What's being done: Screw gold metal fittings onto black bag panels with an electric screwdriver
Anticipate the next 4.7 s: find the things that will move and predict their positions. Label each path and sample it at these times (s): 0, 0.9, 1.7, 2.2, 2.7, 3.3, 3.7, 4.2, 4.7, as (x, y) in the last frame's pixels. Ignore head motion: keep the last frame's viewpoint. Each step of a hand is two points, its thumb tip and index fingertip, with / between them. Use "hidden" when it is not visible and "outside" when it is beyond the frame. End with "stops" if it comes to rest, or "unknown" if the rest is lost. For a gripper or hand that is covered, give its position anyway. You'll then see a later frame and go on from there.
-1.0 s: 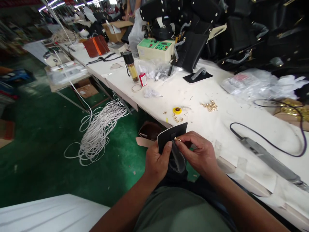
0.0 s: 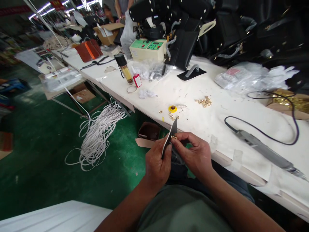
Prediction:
black bag panel with beige striped back and wrapped handle: (170, 139) (187, 147) (206, 152) (207, 154) (207, 155) (201, 155) (201, 151) (202, 144) (203, 142)
left hand: (169, 148)/(173, 138) (190, 161)/(183, 138) (206, 136)/(204, 134) (203, 133)/(203, 130) (201, 133)/(203, 128) (202, 131)/(203, 129) stops
right hand: (174, 139)/(174, 141) (188, 140)/(183, 141) (213, 135)/(212, 140) (207, 131)/(209, 134) (206, 132)/(210, 136) (204, 130)/(208, 132) (234, 124)/(235, 120) outside (284, 104)/(289, 102)

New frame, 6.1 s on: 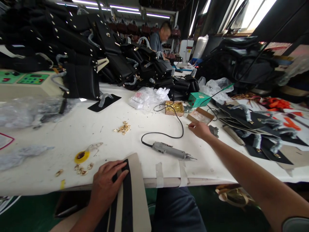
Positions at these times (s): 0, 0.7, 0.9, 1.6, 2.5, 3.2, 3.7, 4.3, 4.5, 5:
black bag panel with beige striped back and wrapped handle: (128, 198) (128, 198) (128, 198) (128, 197) (128, 196) (128, 191) (128, 192) (128, 197) stops
right hand: (190, 128)/(189, 127) (191, 127)/(191, 127) (189, 127)/(188, 126) (191, 126)/(189, 124) (187, 123)/(188, 124) (199, 120)/(198, 117) (199, 115)/(199, 117) (191, 130)/(192, 132) (192, 129)/(193, 131) (196, 132)/(193, 130)

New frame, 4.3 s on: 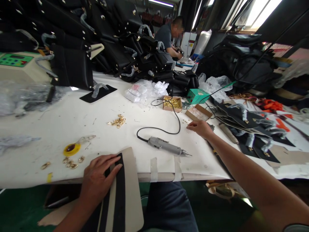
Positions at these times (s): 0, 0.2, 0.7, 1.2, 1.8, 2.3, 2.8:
right hand: (188, 127)/(189, 128) (189, 126)/(190, 128) (193, 129)/(190, 127) (194, 126)/(192, 124) (192, 119)/(191, 117) (190, 120)/(189, 118) (193, 118)/(191, 118)

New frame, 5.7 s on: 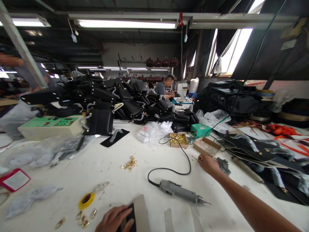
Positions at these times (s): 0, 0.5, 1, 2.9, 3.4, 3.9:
right hand: (201, 160)/(200, 162) (200, 159)/(200, 163) (202, 160)/(201, 162) (196, 156)/(197, 160) (204, 168)/(203, 170) (208, 171)/(206, 173)

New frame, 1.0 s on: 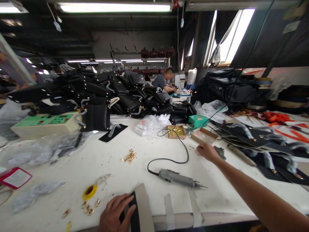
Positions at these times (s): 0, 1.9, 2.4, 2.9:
right hand: (199, 150)/(198, 152) (193, 147)/(194, 150) (201, 157)/(200, 159) (205, 160)/(203, 162)

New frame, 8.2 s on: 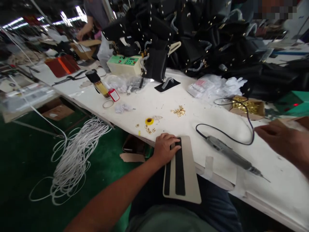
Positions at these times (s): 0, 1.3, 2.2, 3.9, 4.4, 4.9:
gray corded electric screwdriver: (231, 155) (231, 155) (225, 140) (194, 126) (193, 124) (187, 127)
small gold screw: hidden (179, 138) (178, 143) (172, 140) (172, 140) (174, 142)
right hand: (246, 129)/(251, 133) (179, 142)/(182, 144) (221, 142)/(224, 141) (176, 128)/(180, 133) (174, 128)/(178, 133) (171, 129)/(176, 134)

